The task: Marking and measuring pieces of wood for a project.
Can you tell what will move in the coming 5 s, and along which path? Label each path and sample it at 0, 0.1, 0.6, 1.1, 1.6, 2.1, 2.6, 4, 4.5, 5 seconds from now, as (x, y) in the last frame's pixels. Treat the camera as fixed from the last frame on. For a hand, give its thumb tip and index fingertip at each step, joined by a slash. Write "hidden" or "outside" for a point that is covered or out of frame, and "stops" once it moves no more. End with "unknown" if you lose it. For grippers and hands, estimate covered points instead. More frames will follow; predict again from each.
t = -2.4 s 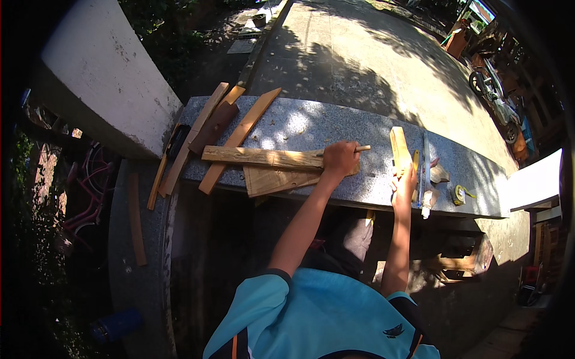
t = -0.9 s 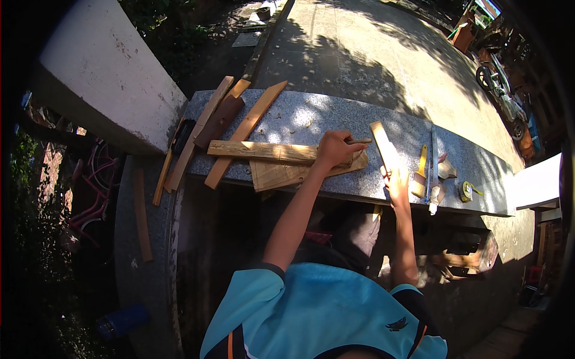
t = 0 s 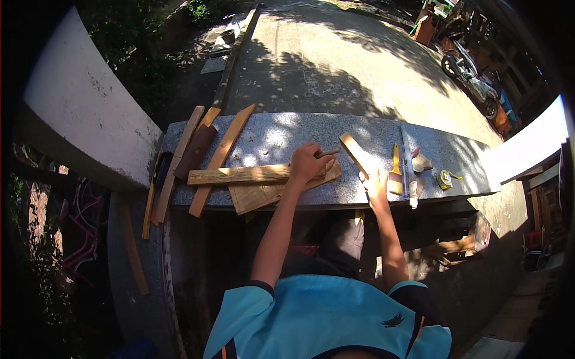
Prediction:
short thick wooden block: (358, 155) (389, 150) (367, 163) (374, 166) (361, 167) (359, 179) (364, 178) (384, 159) (375, 153) (384, 154)
left hand: (331, 159)/(318, 159) (329, 159)/(316, 159) (329, 154)/(324, 154) (346, 156)/(329, 158) (344, 160)/(330, 161) (344, 163)/(332, 162) (343, 160)/(331, 162) (327, 157)/(320, 159) (325, 149)/(319, 156) (324, 149)/(319, 156)
right hand: (370, 164)/(365, 155) (393, 160)/(392, 152) (378, 170)/(371, 162) (388, 175)/(377, 176) (376, 175)/(368, 182) (372, 182)/(365, 191) (379, 184)/(374, 193) (388, 168)/(382, 159) (394, 166)/(386, 157) (389, 167)/(384, 159)

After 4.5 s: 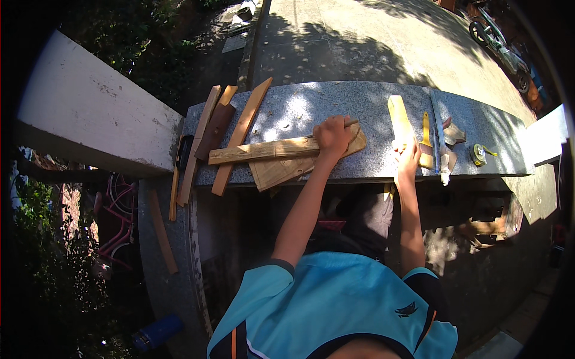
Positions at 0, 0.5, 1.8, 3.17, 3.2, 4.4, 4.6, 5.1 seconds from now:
short thick wooden block: (401, 122) (411, 124) (372, 117) (403, 117) (393, 115) (391, 134) (381, 135) (383, 136)
small wooden-handled chisel: (344, 125) (343, 124) (332, 122) (325, 119) (323, 120) (278, 112) (292, 135) (298, 132)
left hand: (348, 118)/(342, 126) (347, 119)/(342, 127) (336, 118)/(332, 125) (327, 121)/(322, 120) (327, 121)/(322, 120) (292, 113)/(286, 114) (302, 140)/(297, 136) (305, 137)/(299, 134)
right hand: (422, 137)/(414, 127) (417, 138)/(412, 128) (391, 124)/(382, 117) (386, 128)/(383, 118) (391, 126)/(388, 117) (384, 142)/(396, 130) (372, 145)/(384, 131) (372, 148)/(384, 134)

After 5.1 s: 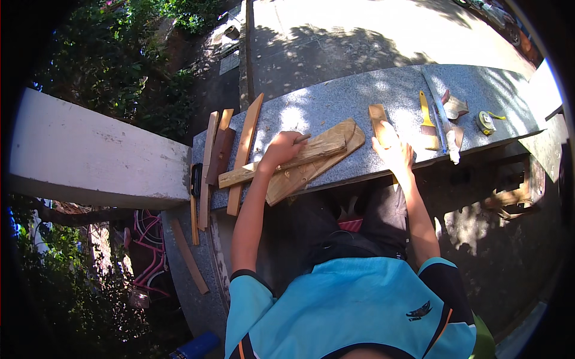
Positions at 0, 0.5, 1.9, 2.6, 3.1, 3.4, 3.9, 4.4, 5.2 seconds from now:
short thick wooden block: (381, 126) (385, 119) stops
small wooden-handled chisel: (298, 140) (304, 142) (353, 136) (355, 135) (346, 140) (350, 136) (333, 141) (338, 140) (349, 139)
left hand: (305, 143)/(300, 141) (306, 147)/(304, 141) (300, 163)/(292, 146) (311, 159)/(296, 151) stops
right hand: (374, 140)/(383, 123) (386, 134)/(392, 116) (370, 136)/(368, 130) (370, 135)/(363, 131) (361, 139)/(354, 136) (364, 138)/(358, 134) (347, 142)/(342, 139) (351, 139)/(344, 136) (357, 138)/(353, 135)

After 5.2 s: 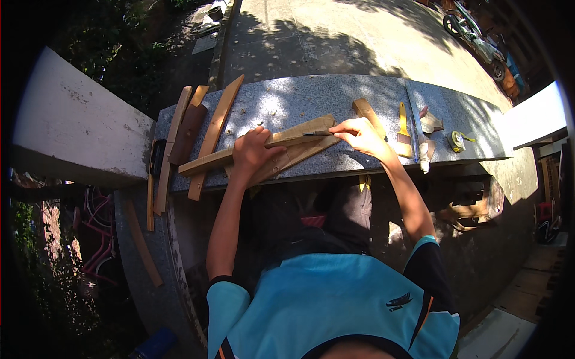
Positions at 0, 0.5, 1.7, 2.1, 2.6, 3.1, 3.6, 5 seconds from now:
small wooden-handled chisel: (326, 133) (326, 131) (354, 158) (344, 149) (332, 149) (337, 154) (332, 149) (344, 159)
long thick wooden plank: (253, 148) (253, 149) (266, 134) (288, 119) stops
left hand: (283, 148)/(266, 140) (280, 148)/(262, 142) (306, 150)/(284, 137) (305, 115)/(302, 105) (300, 110)/(303, 105) (297, 107)/(301, 105) stops
right hand: (335, 133)/(331, 130) (336, 131)/(330, 127) (358, 162)/(347, 148) (354, 156)/(344, 145) (343, 159)/(334, 151) (343, 158)/(335, 150) (337, 155)/(330, 147) (347, 162)/(340, 155)

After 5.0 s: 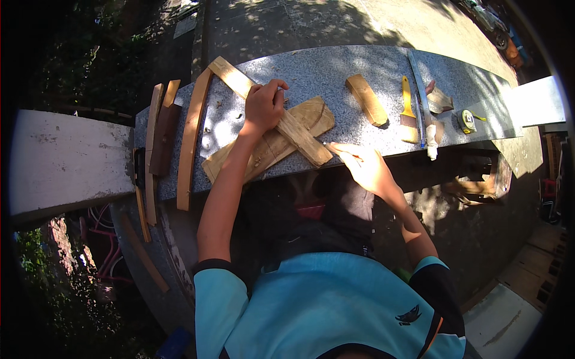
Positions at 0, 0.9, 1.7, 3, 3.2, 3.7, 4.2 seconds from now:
small wooden-handled chisel: (341, 152) (337, 145) (338, 146) (315, 141) (298, 132) (324, 148) (318, 140)
long thick wooden plank: (271, 111) (272, 111) (273, 109) (261, 104) (258, 106) (265, 104) (271, 103)
left hand: (281, 92)/(284, 89) (280, 92)/(286, 90) (280, 91)/(285, 89) (270, 89)/(276, 87) (269, 90)/(274, 88) (277, 88)/(280, 86) (284, 91)/(285, 86)
right hand: (344, 155)/(336, 147) (342, 148)/(330, 139) (335, 148)/(325, 139) (318, 148)/(312, 141) (307, 149)/(304, 144) (333, 160)/(326, 145) (324, 156)/(319, 139)

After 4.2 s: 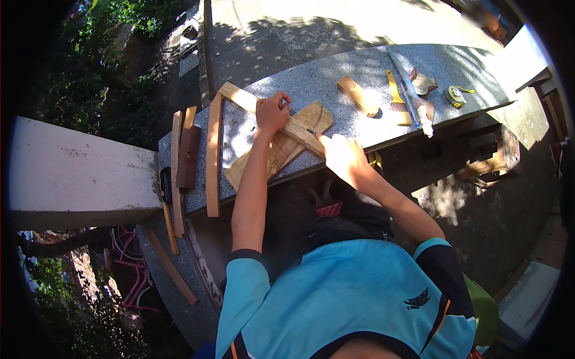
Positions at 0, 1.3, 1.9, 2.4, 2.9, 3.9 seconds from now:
small wooden-handled chisel: (321, 138) (320, 138) (316, 135) (332, 144) (349, 144) (296, 106)
left hand: (286, 105)/(286, 101) (289, 108)/(292, 103) (290, 107)/(292, 103) (304, 134)/(299, 116) (295, 124)/(295, 118) (297, 111)/(301, 98)
right hand: (328, 151)/(322, 137) (331, 155)/(321, 136) (326, 152)/(318, 133) (340, 153)/(335, 142) (345, 138)/(340, 128) (350, 114)/(354, 96)

